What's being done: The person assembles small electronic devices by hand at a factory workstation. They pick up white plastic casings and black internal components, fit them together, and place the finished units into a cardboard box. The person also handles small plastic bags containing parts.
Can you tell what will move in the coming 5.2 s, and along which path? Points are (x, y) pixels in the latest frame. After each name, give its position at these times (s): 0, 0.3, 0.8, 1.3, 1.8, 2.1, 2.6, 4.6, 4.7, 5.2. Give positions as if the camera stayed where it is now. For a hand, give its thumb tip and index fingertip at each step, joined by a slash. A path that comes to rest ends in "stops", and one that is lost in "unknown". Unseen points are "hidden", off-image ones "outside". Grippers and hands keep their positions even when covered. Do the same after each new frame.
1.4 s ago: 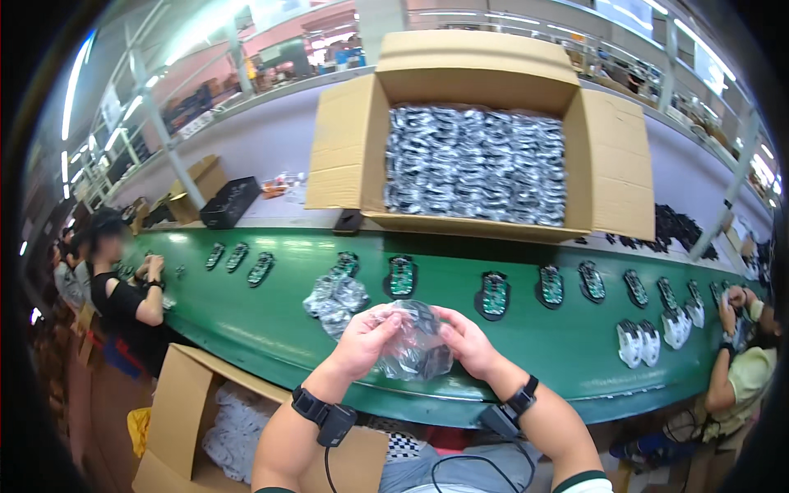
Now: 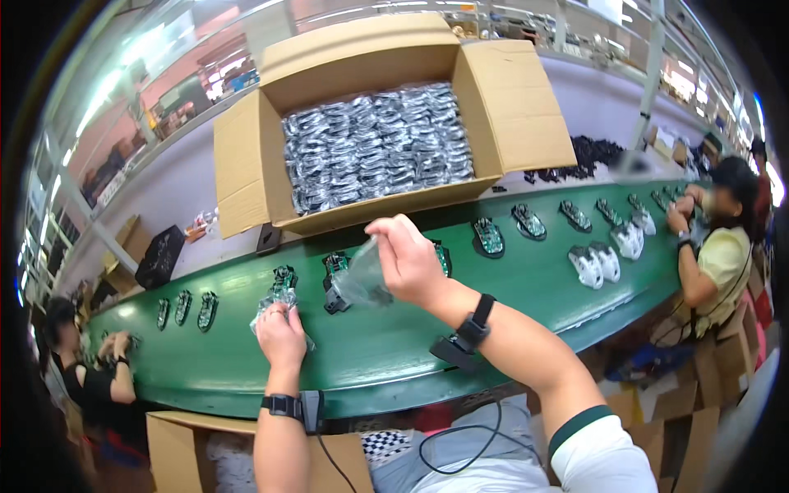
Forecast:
clear plastic parts bag: (364, 277) (355, 324) (323, 260) (351, 305) (390, 361) (398, 352) (409, 348) stops
clear plastic parts bag: (274, 323) hidden hidden hidden (362, 327) (351, 328) (347, 316) (367, 342) (357, 335) (363, 333)
left hand: (279, 314)/(270, 310) (275, 311)/(272, 307) (274, 316)/(272, 318) (284, 316)/(285, 310) (337, 342)/(333, 333) (331, 336)/(328, 321) (346, 334)/(335, 309) (358, 338)/(363, 330) (339, 330)/(346, 332) (335, 324)/(331, 318)
right hand: (365, 248)/(357, 236) (356, 344)/(359, 322) (329, 281)/(330, 274) (302, 357)/(294, 314) (369, 332)/(375, 319) (379, 331)/(376, 316) (391, 326)/(382, 286) (391, 317)/(389, 311) (395, 309)/(394, 307) (387, 317)/(385, 303)

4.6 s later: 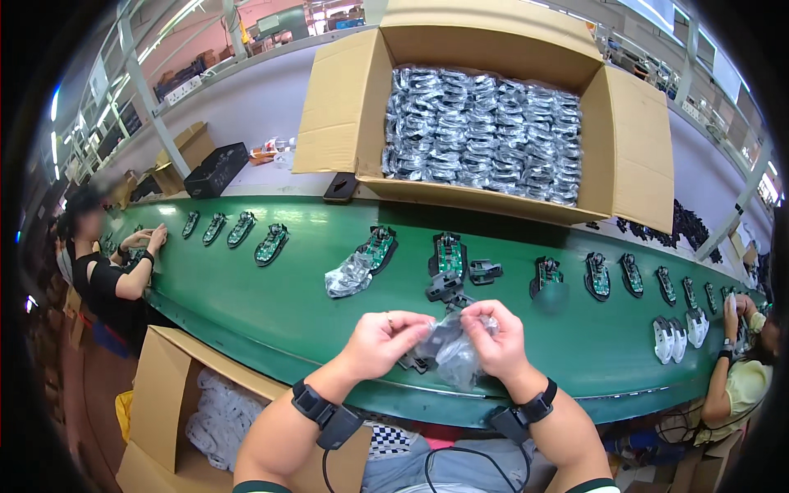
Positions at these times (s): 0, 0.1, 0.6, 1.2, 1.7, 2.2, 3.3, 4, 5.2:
clear plastic parts bag: (460, 364) (463, 358) (465, 363) (471, 337) (479, 333) (470, 370) (477, 328) hidden (508, 325)
clear plastic parts bag: (434, 338) (427, 327) (435, 330) (447, 301) (488, 301) (466, 360) (475, 323) hidden (506, 321)
clear plastic parts bag: (349, 276) (349, 276) (349, 276) (349, 276) (367, 277) (455, 326) (448, 307) hidden (496, 326)
left hand: (421, 326)/(429, 319) (406, 309)/(411, 313) (406, 303)/(405, 295) (420, 311)/(426, 289) (364, 296)/(352, 269) (435, 338)/(431, 326) (419, 310)/(425, 299) (461, 371)/(473, 349) (481, 368)/(497, 352)
right hand: (464, 318)/(465, 311) (473, 312)/(471, 309) (461, 316)/(464, 301) (476, 303)/(478, 299) (483, 319)/(499, 326) (454, 340)/(464, 302) (490, 297)/(483, 293) (454, 346)/(456, 329) (538, 289)/(495, 315)

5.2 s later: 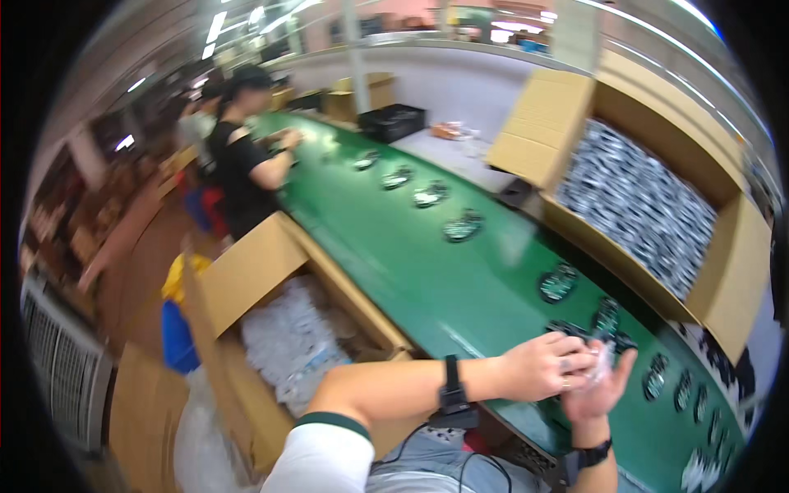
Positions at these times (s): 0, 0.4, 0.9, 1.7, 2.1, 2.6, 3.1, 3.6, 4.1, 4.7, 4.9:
cardboard box of white casings: (296, 345) (296, 345) (296, 345) (296, 345) (296, 345) (297, 363) (302, 365) (310, 347) stops
clear plastic parts bag: (600, 364) (540, 409) (392, 473) hidden hidden hidden hidden hidden hidden hidden hidden
clear plastic parts bag: (600, 360) (539, 404) (391, 467) hidden hidden hidden hidden hidden hidden hidden hidden
clear plastic parts bag: (599, 356) (529, 409) (353, 479) hidden hidden hidden hidden hidden hidden hidden hidden
pile of black plastic parts: (579, 335) (579, 335) (579, 335) (579, 335) (579, 335) (580, 360) (549, 364) (524, 321) stops
white mouse casing: hidden hidden hidden hidden hidden hidden hidden hidden (281, 314) (461, 269) (502, 292)
left hand: (564, 390)/(584, 381) (603, 373)/(607, 361) (369, 481)/(363, 477) (215, 451)/(211, 450) unknown
right hand: (631, 348)/(597, 351) (616, 340)/(600, 336) (550, 385)/(526, 365) (530, 404)/(513, 384) (635, 341)/(642, 335) (592, 378)/(608, 364) (551, 408)/(565, 359) (537, 345)/(545, 307) (534, 360)/(539, 342) (540, 367)/(558, 334) (543, 361)/(563, 334)

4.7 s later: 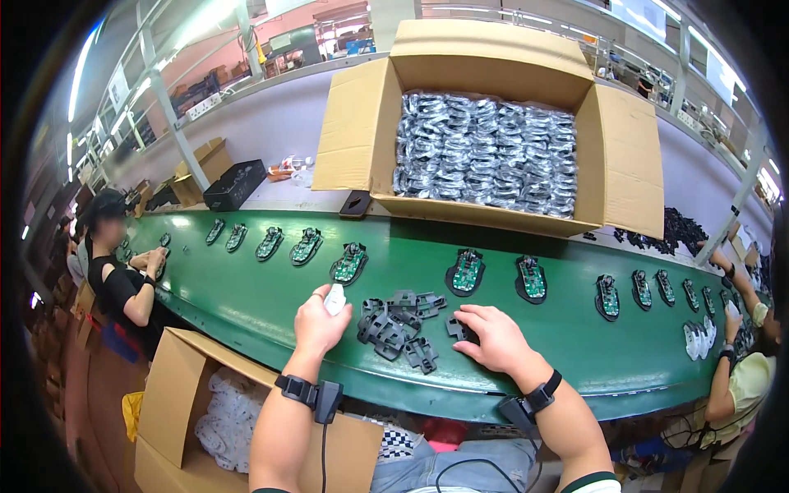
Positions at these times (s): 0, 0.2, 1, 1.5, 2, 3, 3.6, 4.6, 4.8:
white mouse casing: (334, 299) (373, 305) (422, 356) (427, 357) (435, 347) hidden (550, 328) stops
black plastic part: (457, 328) (461, 326) (451, 348) (446, 357) (454, 338) (489, 345) hidden hidden hidden
left hand: (341, 305)/(324, 286) (387, 312)/(374, 290) (439, 369)/(431, 337) (432, 363)/(436, 338) (422, 343)/(417, 320) (238, 448)/(226, 452) (243, 452)/(213, 456) (245, 395)/(211, 403) (240, 397)/(209, 407)
right hand: (457, 349)/(457, 311) (456, 342)/(464, 308) (435, 371)/(436, 328) (439, 372)/(440, 336) (470, 332)/(466, 329) (498, 318)/(485, 310) (479, 335)/(476, 331) (496, 344)/(492, 339) (494, 343)/(492, 339)

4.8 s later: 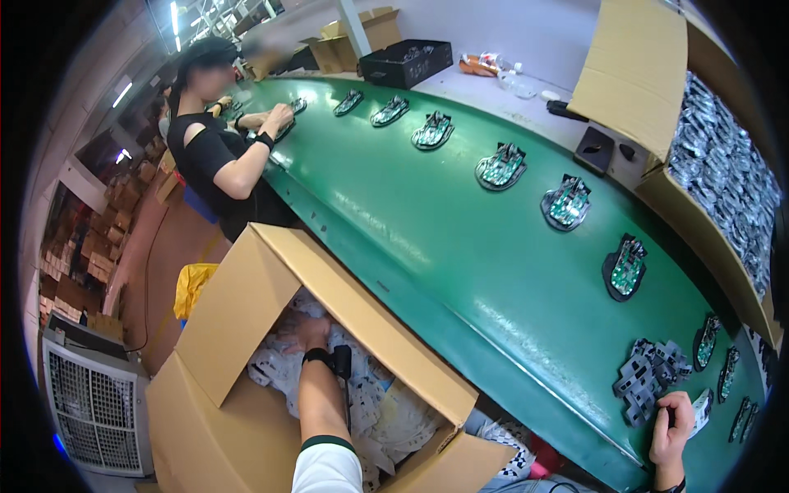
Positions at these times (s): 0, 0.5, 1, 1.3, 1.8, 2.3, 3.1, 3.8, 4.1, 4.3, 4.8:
pile of black plastic parts: (650, 378) (650, 378) (650, 378) (650, 378) (676, 404) (604, 337) (707, 380) stops
bunch of white mouse casings: (306, 308) (308, 306) (303, 321) (296, 371) (466, 240) (485, 228) (612, 298) stops
white mouse casing: hidden hidden hidden hidden hidden hidden (640, 315) (616, 370) (618, 374) (607, 381) (607, 403)
black plastic part: hidden hidden hidden hidden hidden hidden (628, 379) (638, 366) (638, 377) (626, 384) (627, 408)
left hand: (333, 311)/(288, 309) (331, 318)/(290, 311) (314, 340)/(308, 320) (282, 406)/(287, 355) (430, 295)/(398, 185) (470, 261)/(449, 179) (649, 354)/(653, 302) (634, 401)/(649, 360) (640, 407)/(655, 366) (639, 413)/(652, 372) (646, 439)/(669, 390)
right hand: (663, 411)/(665, 406) (659, 409)/(661, 404) (657, 405)/(658, 401) (655, 414)/(657, 408) (615, 430)/(650, 371) (523, 340)/(558, 277) (634, 418)/(671, 373) (653, 403)/(673, 361) (653, 415)/(677, 370) (633, 420)/(664, 374) (624, 433)/(650, 395)

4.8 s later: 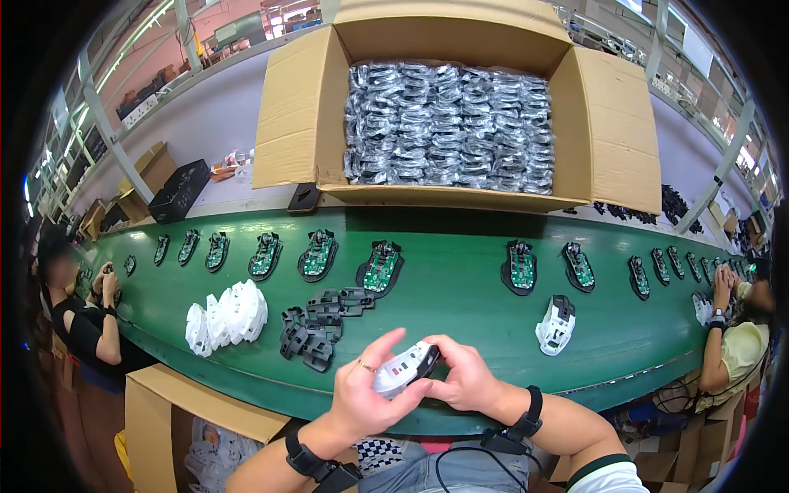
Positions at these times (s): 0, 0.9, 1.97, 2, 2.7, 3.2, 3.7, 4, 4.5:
pile of black plastic parts: (319, 325) (319, 325) (316, 343) (316, 344) (325, 360) stops
bunch of white mouse casings: (228, 317) (228, 317) (228, 317) (228, 317) (228, 317) (228, 317) (220, 326) (211, 326) (233, 326)
white mouse casing: (402, 370) (511, 304) stops
black plastic part: (427, 362) (510, 284) stops
black plastic part: hidden hidden (405, 342) (406, 343) (440, 331) (432, 345) (427, 347) (424, 347) (418, 340)
white mouse casing: hidden hidden hidden hidden hidden hidden hidden (234, 306) (376, 335)
left hand: (421, 382)/(401, 337) (377, 333)/(364, 296) (388, 350)/(391, 327) (387, 351)/(388, 329) (302, 304)/(267, 280) (283, 313)/(263, 287) (255, 315)/(234, 294) (245, 310)/(225, 300) (387, 348)/(354, 302)
right hand: (412, 386)/(418, 345) (488, 297)/(486, 276) (426, 360)/(418, 351) (427, 361)/(419, 350) (448, 336)/(451, 310) (432, 369)/(428, 326) (429, 369)/(425, 328) (426, 367)/(424, 327) (419, 360)/(419, 322)

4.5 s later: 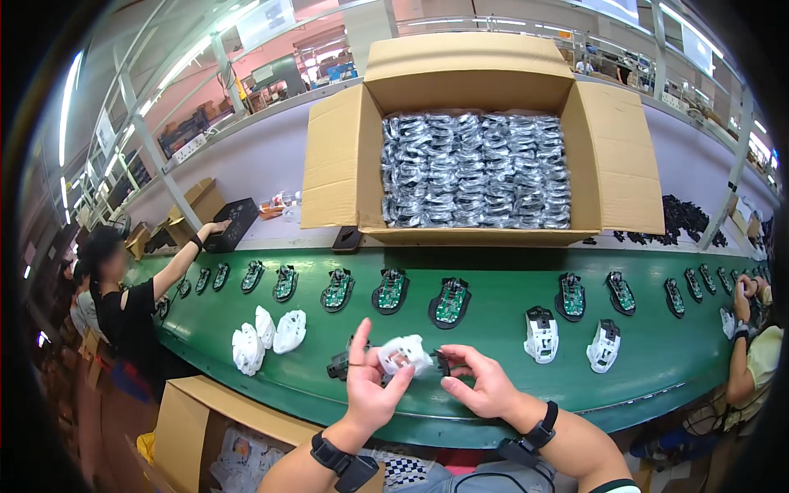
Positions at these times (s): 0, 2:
black plastic part: (443, 364) (445, 389)
white mouse casing: (403, 356) (433, 382)
left hand: (413, 368)/(385, 326) (436, 393)/(432, 365)
right hand: (442, 382)/(444, 348) (445, 396)/(442, 364)

